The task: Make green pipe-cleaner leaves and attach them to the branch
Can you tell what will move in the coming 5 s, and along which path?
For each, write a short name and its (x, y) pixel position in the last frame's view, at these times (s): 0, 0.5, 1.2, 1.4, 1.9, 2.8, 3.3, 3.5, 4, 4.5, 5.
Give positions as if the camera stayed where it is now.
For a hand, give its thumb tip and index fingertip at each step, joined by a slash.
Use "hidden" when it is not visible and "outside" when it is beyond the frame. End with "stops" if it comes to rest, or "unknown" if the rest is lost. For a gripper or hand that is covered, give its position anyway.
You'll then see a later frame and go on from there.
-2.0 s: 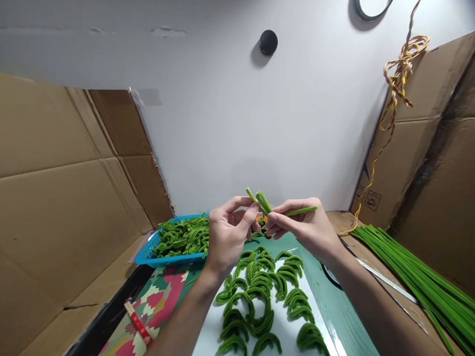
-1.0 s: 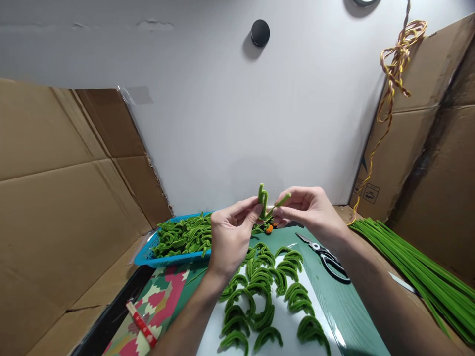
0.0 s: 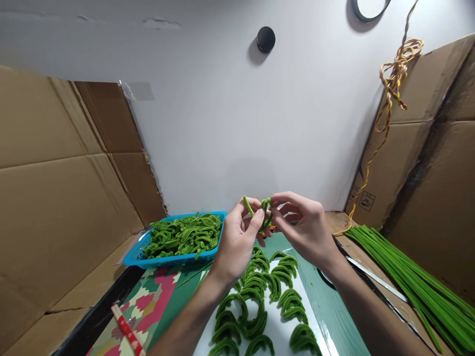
left hand: (267, 208)/(265, 211) (266, 206)/(264, 210) (270, 208)/(266, 212) (273, 213)/(269, 218) (272, 213)/(269, 220) (276, 215)/(262, 221) (277, 215)/(269, 222) (277, 217)/(272, 223) (277, 214)/(272, 232) (272, 210)/(268, 221) (272, 211)/(267, 219)
right hand: (272, 212)/(266, 205) (270, 215)/(262, 212) (268, 213)/(262, 205) (270, 214)/(264, 209) (271, 213)/(266, 210) (272, 216)/(268, 208) (270, 216)/(272, 212) (269, 217)/(269, 214) (277, 211)/(265, 210) (273, 213)/(270, 216) (275, 213)/(271, 217)

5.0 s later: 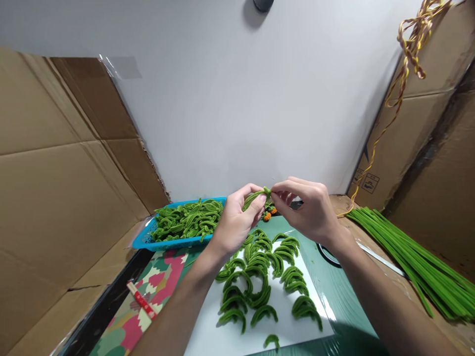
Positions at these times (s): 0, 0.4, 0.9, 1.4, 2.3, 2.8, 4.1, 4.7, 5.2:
green pipe-cleaner leaf: (257, 196) (257, 196) (254, 195) (257, 197) (257, 195) (261, 196) (260, 209) (257, 201) (258, 198)
left hand: (272, 193)/(267, 201) (275, 193)/(268, 201) (269, 191)/(266, 200) (273, 193)/(270, 200) (274, 192)/(269, 201) (275, 197)/(260, 210) (278, 218)/(274, 224) (277, 205)/(271, 216) (275, 196)/(271, 205)
right hand: (275, 195)/(271, 199) (276, 194)/(270, 196) (272, 196)/(268, 199) (273, 195)/(273, 203) (278, 197)/(274, 200) (276, 201)/(272, 202) (280, 216)/(278, 223) (280, 202)/(273, 205) (279, 202)/(264, 187)

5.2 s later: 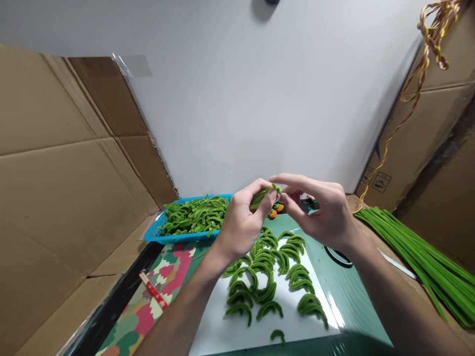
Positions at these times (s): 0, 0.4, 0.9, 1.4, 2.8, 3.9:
green pipe-cleaner leaf: (265, 194) (261, 199) (257, 209) (262, 209) hidden hidden
left hand: (282, 193)/(278, 202) (281, 194)/(277, 205) (282, 210)/(270, 226) (289, 212)/(279, 230) (271, 210)/(278, 215) (274, 206)/(283, 209)
right hand: (286, 198)/(271, 184) (284, 204)/(269, 192) (283, 210)/(274, 207) (285, 209)/(288, 225) (275, 193)/(295, 217) (277, 192)/(295, 210)

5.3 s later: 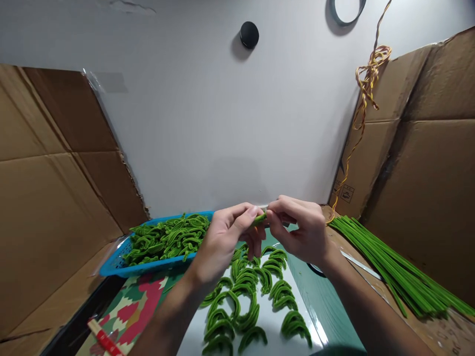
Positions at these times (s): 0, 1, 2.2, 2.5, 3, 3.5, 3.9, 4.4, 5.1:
green pipe-cleaner leaf: (259, 218) (265, 206) (267, 205) (266, 202) (269, 201) (263, 201) (266, 207) (259, 208) (281, 354)
left hand: (262, 208)/(266, 229) (264, 208)/(265, 222) (266, 212)/(273, 221) (269, 212)/(273, 228) (273, 213)/(278, 224) (265, 207)/(269, 227) (267, 212)/(269, 234) (263, 211)/(260, 234) outside
right hand: (268, 215)/(270, 227) (274, 197)/(278, 211) (268, 196)/(267, 195) (265, 200)/(261, 193) (266, 198)/(264, 192) (269, 205)/(262, 193) (275, 205)/(265, 201) (273, 214)/(259, 207) outside

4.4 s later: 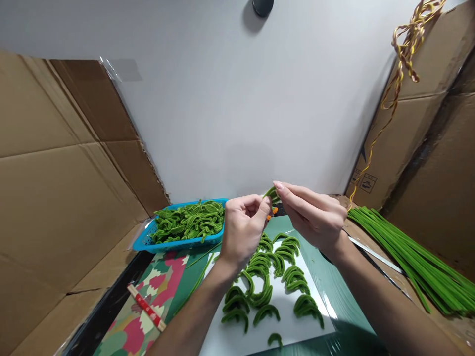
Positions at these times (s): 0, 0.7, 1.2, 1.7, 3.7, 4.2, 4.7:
green pipe-cleaner leaf: (272, 193) (291, 330) (281, 332) (281, 339) (271, 327) stops
long green pipe cleaner: hidden hidden hidden hidden hidden (400, 206) (279, 243)
left hand: (276, 196)/(272, 219) (282, 329)/(285, 341) (271, 344)/(276, 344) (281, 355)/(278, 323) unknown
right hand: (287, 199)/(272, 191) (312, 339)/(296, 336) (310, 351)/(290, 342) outside/(291, 354) (415, 270)/(417, 281) (414, 253)/(414, 256) (305, 231)/(307, 236)

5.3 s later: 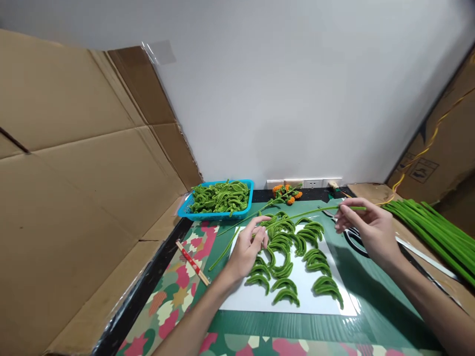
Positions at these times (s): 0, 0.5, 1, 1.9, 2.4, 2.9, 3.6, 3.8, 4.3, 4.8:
long green pipe cleaner: (308, 213) (292, 204) (304, 195) (329, 203) (338, 202) stops
short green pipe cleaner: (225, 251) (225, 251) (232, 243) (240, 234) (298, 219) (316, 240) (305, 253) (303, 257) (300, 254) (298, 245)
left hand: (266, 227)/(270, 219) (279, 234)/(285, 235) (255, 217)/(258, 217) (219, 250)/(218, 252) (288, 229)/(282, 229) (302, 255)/(293, 237) (294, 236)/(291, 238) (296, 239)/(290, 240) (294, 239)/(290, 242) (292, 237)/(286, 236)
right hand: (338, 209)/(338, 209) (310, 264)/(291, 253) (347, 216)/(341, 210) (351, 216)/(355, 216) (323, 233)/(317, 218) (311, 246)/(312, 243) (305, 261)/(309, 268) (305, 264)/(316, 280) (307, 263)/(304, 270) (310, 260)/(306, 268)

